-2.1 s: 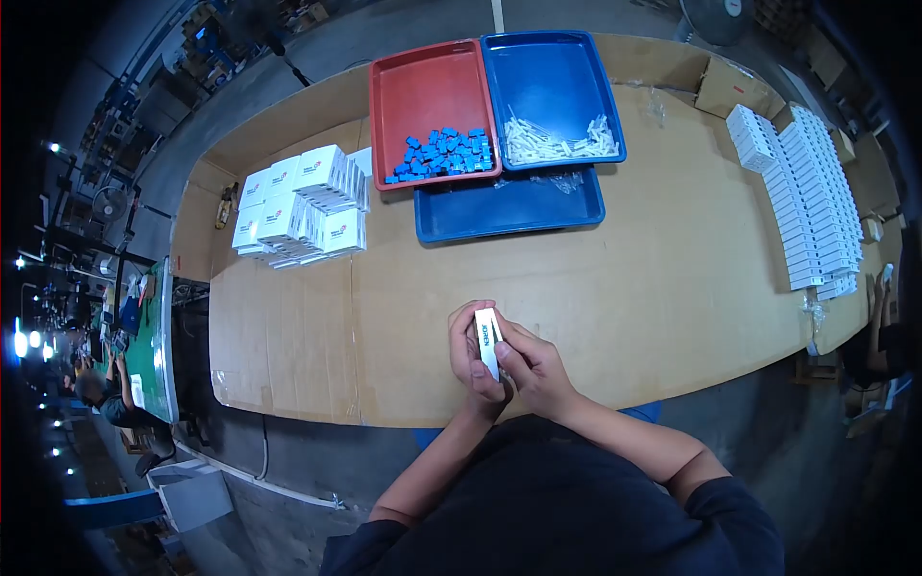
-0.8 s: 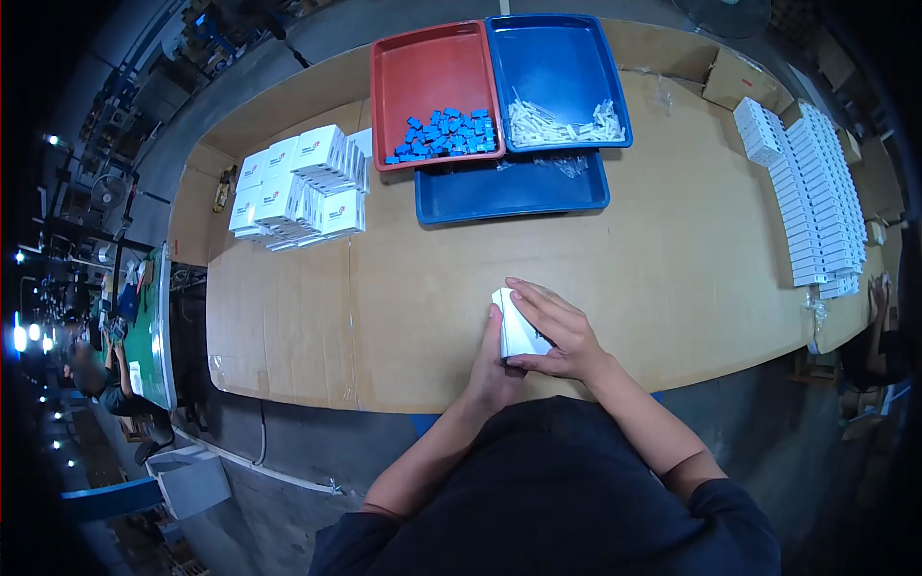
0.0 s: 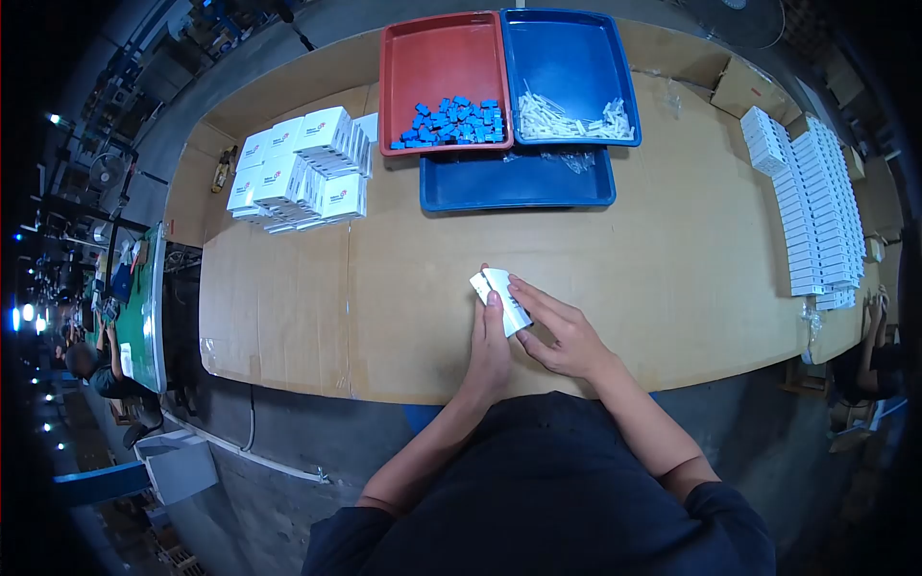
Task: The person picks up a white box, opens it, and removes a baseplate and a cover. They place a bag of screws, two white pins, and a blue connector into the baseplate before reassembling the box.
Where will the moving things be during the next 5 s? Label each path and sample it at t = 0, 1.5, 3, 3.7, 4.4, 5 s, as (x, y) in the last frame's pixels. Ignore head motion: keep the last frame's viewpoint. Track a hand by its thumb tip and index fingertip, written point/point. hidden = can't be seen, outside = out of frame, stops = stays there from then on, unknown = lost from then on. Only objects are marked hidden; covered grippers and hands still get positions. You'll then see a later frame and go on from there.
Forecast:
white square baseplate: (483, 288) (514, 293) (489, 306) (487, 296) (489, 309) (502, 287)
white square cover: (509, 304) (525, 290) (499, 296) (496, 293) (500, 304) (514, 285)
left hand: (488, 296)/(493, 275) (509, 308)/(475, 251) (464, 295)/(482, 265) (502, 314)/(469, 264) (479, 333)/(481, 278) (511, 321)/(482, 259)
right hand: (522, 335)/(514, 288) (525, 303)/(517, 274) (506, 325)/(505, 294) (499, 313)/(497, 283) (497, 327)/(495, 287) (518, 302)/(507, 276)

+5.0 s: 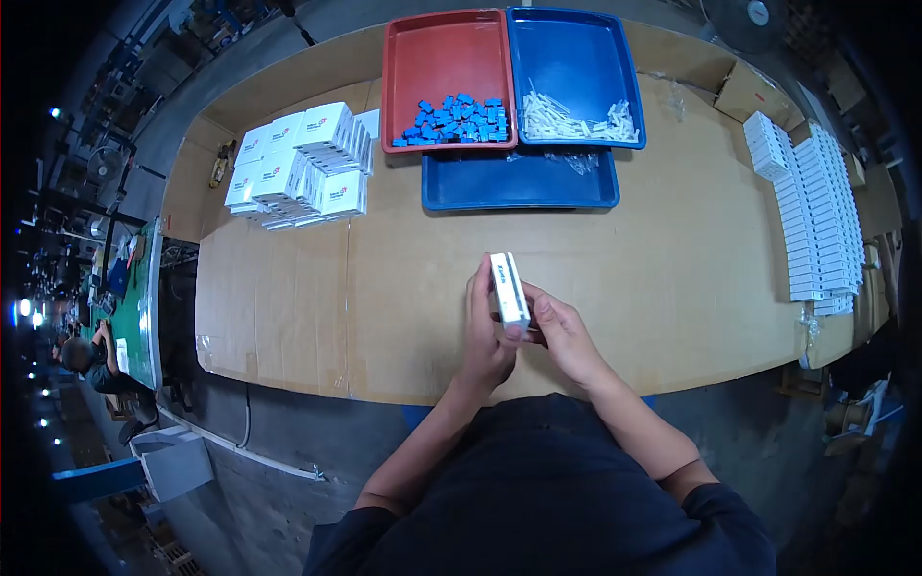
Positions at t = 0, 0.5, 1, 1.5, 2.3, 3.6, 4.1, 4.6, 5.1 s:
white square baseplate: (506, 289) (512, 313) (511, 312) (525, 294) (501, 290) (505, 298) (484, 290) (484, 300) (497, 295)
white square cover: (519, 288) (532, 324) (531, 323) (540, 303) (513, 297) (518, 296) (496, 298) (500, 298) (506, 292)
left hand: (515, 324)/(485, 260) (498, 289)/(541, 292) (497, 292)/(540, 299) (540, 314)/(503, 267) (505, 294)/(509, 281) (501, 311)/(465, 259) (469, 296)/(473, 258) (463, 304)/(473, 261) (517, 326)/(477, 260)
right hand: (522, 305)/(510, 278) (519, 353)/(519, 287) (514, 356)/(523, 292) (555, 294)/(536, 265) (525, 326)/(524, 295) (516, 318)/(514, 279) (496, 333)/(499, 289) (503, 333)/(505, 295) (513, 305)/(502, 282)

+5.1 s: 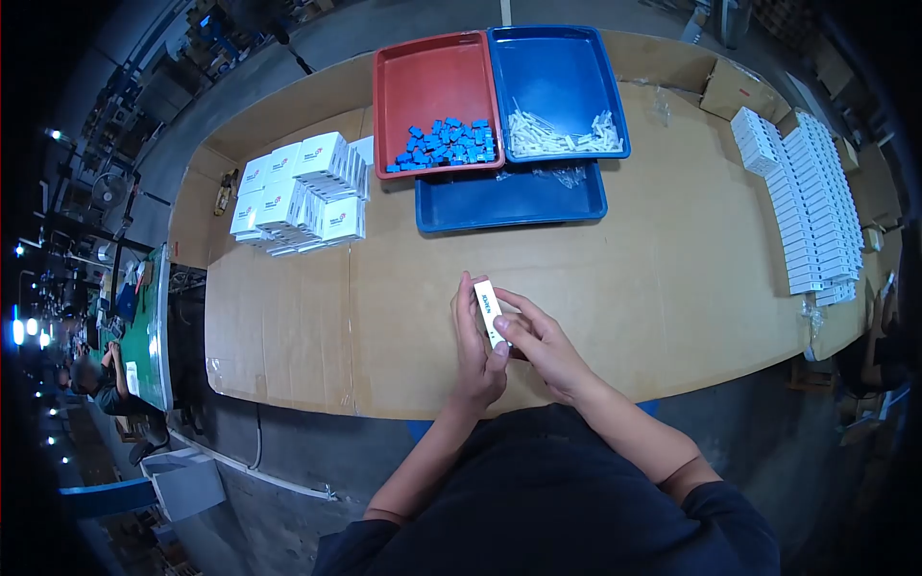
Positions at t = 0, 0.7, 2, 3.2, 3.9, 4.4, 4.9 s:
white square baseplate: (487, 310) (480, 324) (508, 342) (497, 303) stops
white square cover: (496, 307) (496, 322) (533, 302) stops
small clear plastic bag: hidden hidden hidden hidden (526, 251) (507, 304) (489, 302)
left hand: (505, 338)/(466, 277) (463, 341)/(476, 290) (472, 314)/(527, 310) (508, 330)/(483, 290) (479, 304)/(470, 285) (490, 289)/(498, 291) (457, 290)/(468, 292)
right hand: (502, 318)/(492, 297) (495, 338)/(492, 299) (562, 294)/(559, 247) (532, 219)/(545, 197) (540, 249)/(539, 238) (523, 301)/(518, 272) (511, 311)/(506, 317)

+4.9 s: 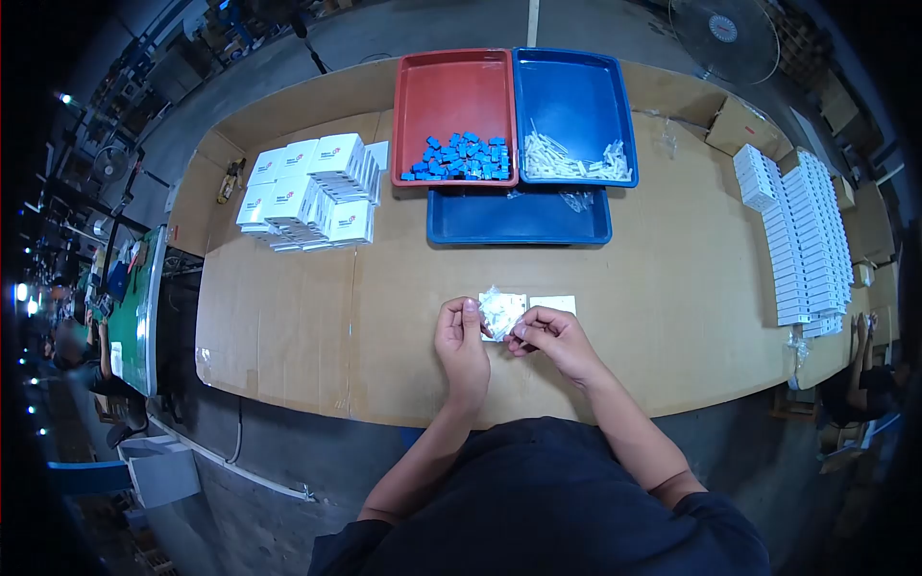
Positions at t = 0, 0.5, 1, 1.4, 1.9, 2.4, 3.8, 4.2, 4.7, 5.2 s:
small clear plastic bag: (498, 317) (500, 326) (508, 319) (507, 337) (520, 319) (519, 354) (509, 378) (513, 372) (511, 351) (518, 354)
small metal screw: hidden hidden hidden hidden hidden hidden hidden (594, 136) (551, 314) (534, 327)
left hand: (469, 303)/(479, 305) (490, 310)/(498, 307) (503, 315)/(506, 309) (527, 350)/(520, 310) (524, 338)/(518, 315) (519, 335)/(536, 342) (503, 363)/(527, 364) (503, 358)/(531, 360) (494, 333)/(523, 335) (504, 332)/(533, 339)
right hand: (519, 327)/(513, 332) (522, 324)/(516, 328) (528, 322)/(523, 320) (527, 328)/(521, 326) (545, 314)/(532, 306) (539, 318)/(508, 333) (594, 160)/(593, 157) (597, 133)/(591, 138) (557, 316)/(553, 316) (540, 329)/(538, 325)

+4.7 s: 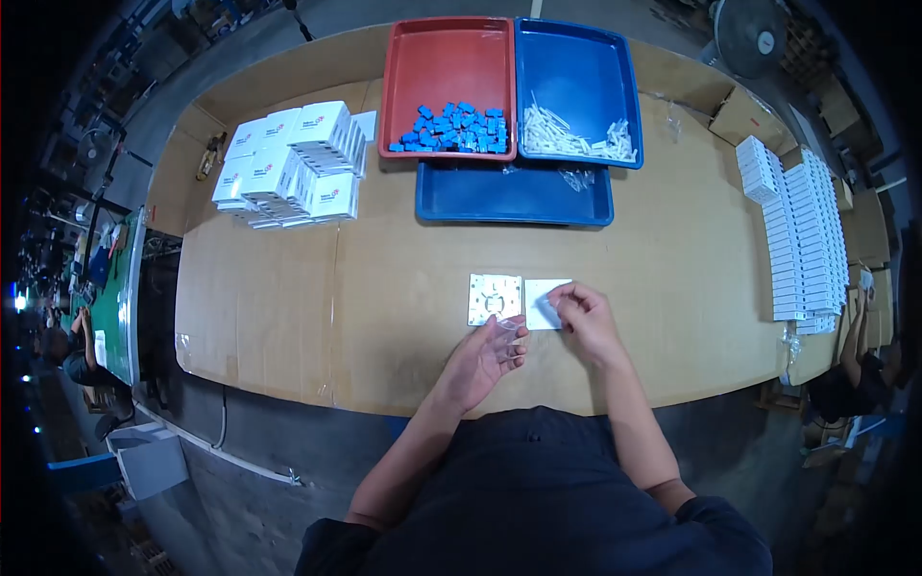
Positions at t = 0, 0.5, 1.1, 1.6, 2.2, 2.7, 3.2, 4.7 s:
small clear plastic bag: (506, 338) (513, 342) (511, 338) (514, 340) (509, 354) (509, 359) (503, 363) (515, 346)
small metal screw: (549, 300) (531, 313) (513, 320) hidden hidden hidden hidden hidden
left hand: (487, 318)/(519, 321) (499, 318)/(529, 325) (499, 319)/(531, 329) (502, 320)/(533, 327) (508, 322)/(532, 328) (499, 339)/(531, 345) (493, 342)/(526, 346) (507, 321)/(536, 329)
right hand: (556, 302)/(551, 301) (538, 316)/(535, 311) (527, 325)/(519, 322) (524, 306)/(517, 330) (507, 331)/(506, 346) (613, 144)/(609, 137) (604, 140)/(602, 139) (532, 327)/(526, 322)

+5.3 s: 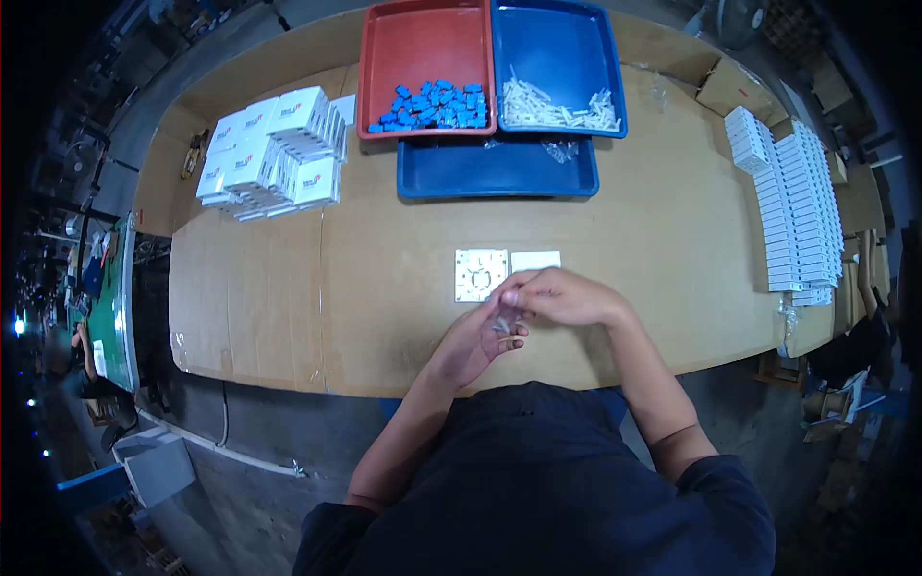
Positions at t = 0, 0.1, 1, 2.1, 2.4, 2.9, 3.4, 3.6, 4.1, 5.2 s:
small clear plastic bag: (504, 320) (503, 326) (487, 332) (498, 312) (505, 309) (507, 309) (503, 318) (503, 319) (501, 318) (493, 319)
white plastic pin: (501, 325) (502, 330) (484, 342) (493, 322) (501, 324) (501, 323) (500, 324) (498, 323) (495, 329) (490, 330)
small metal screw: hidden hidden hidden (517, 275) (507, 287) (503, 287) hidden hidden hidden hidden
left hand: (489, 297)/(517, 300) (490, 297)/(517, 302) (471, 312)/(506, 316) (479, 289)/(514, 296) (490, 288)/(522, 294) (488, 289)/(519, 295) (491, 293)/(516, 298) (490, 294)/(515, 296) (486, 296)/(520, 301) (478, 300)/(511, 299)
right hand: (511, 296)/(502, 306) (503, 304)/(494, 314) (550, 99)/(547, 97) (524, 274)/(519, 268) (513, 287)/(511, 283) (513, 282)/(507, 293) (502, 298)/(497, 307) (501, 296)/(498, 308) (571, 153)/(567, 149) (611, 93)/(601, 80)

